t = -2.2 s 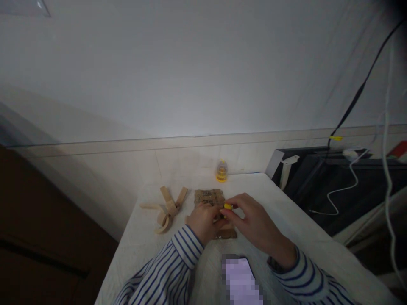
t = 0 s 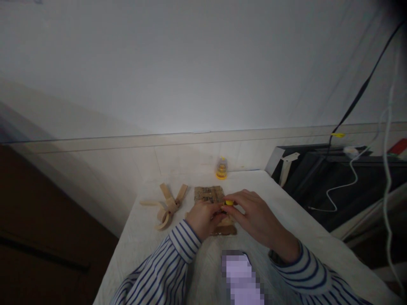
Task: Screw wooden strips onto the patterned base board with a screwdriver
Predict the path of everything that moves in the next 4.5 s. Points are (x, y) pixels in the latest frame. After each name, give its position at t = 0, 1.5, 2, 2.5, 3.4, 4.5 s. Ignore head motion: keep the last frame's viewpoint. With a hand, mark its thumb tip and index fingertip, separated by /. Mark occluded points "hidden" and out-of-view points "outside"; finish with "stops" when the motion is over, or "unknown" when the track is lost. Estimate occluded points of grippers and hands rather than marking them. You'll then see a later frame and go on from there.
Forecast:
right hand: (225, 207)/(224, 203) (222, 207)/(221, 203) (226, 207)/(216, 201) (223, 206)/(223, 201) (221, 205)/(216, 202) (224, 208)/(214, 199)

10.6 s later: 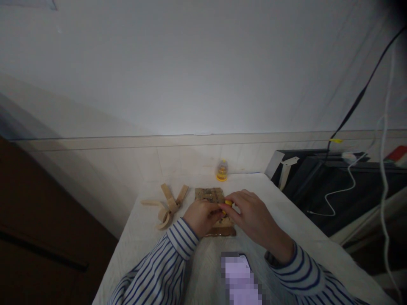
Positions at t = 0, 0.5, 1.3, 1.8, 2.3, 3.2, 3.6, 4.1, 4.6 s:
right hand: (222, 206)/(226, 205) (224, 208)/(216, 203) (222, 206)/(225, 204) (225, 208)/(215, 206) (222, 207)/(217, 205) stops

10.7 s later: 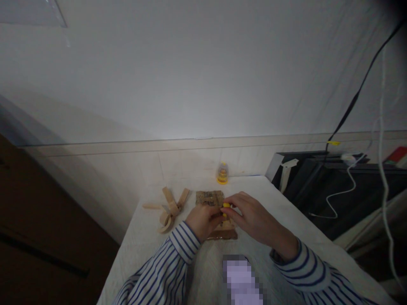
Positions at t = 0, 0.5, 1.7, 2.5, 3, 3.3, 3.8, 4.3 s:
right hand: (224, 209)/(223, 207) (227, 211)/(218, 206) (224, 212)/(216, 200) (221, 212)/(220, 205) (226, 214)/(217, 202) (225, 211)/(220, 204) (224, 212)/(221, 205) (227, 212)/(220, 200)

